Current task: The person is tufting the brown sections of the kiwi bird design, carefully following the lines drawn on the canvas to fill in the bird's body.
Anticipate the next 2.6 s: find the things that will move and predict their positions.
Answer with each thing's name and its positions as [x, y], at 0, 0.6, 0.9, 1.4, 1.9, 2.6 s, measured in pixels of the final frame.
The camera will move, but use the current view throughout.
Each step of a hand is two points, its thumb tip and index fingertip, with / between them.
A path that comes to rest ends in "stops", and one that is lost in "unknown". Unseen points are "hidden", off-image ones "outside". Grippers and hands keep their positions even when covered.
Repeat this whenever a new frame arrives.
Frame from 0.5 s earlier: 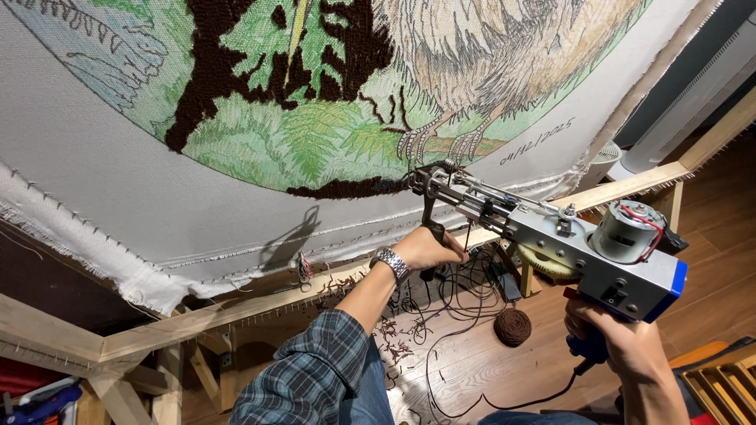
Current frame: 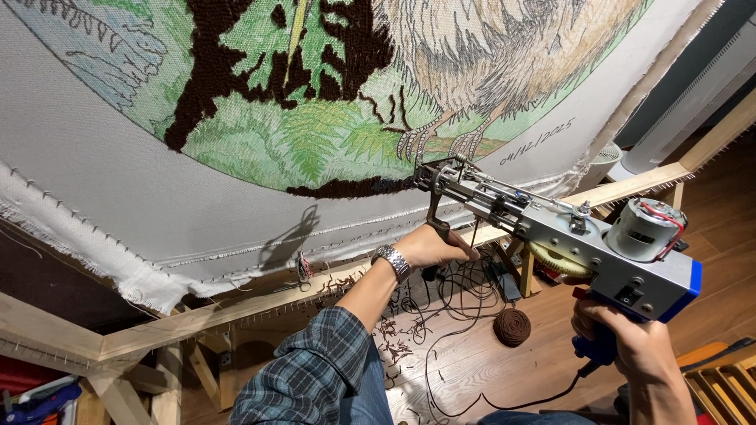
silver and blue tufting gun: [581, 249] [584, 249] [587, 247] [587, 245] [522, 225] [495, 219]
left hand: [472, 256]/[475, 258] [481, 253]/[474, 255] [478, 256]/[468, 261] [478, 258]/[467, 262] [460, 201]/[448, 198] [445, 197]/[434, 198]
right hand: [583, 304]/[580, 304] [584, 306]/[588, 312] [588, 304]/[585, 307] [587, 304]/[587, 306] [540, 290]/[550, 262] [521, 267]/[551, 277]

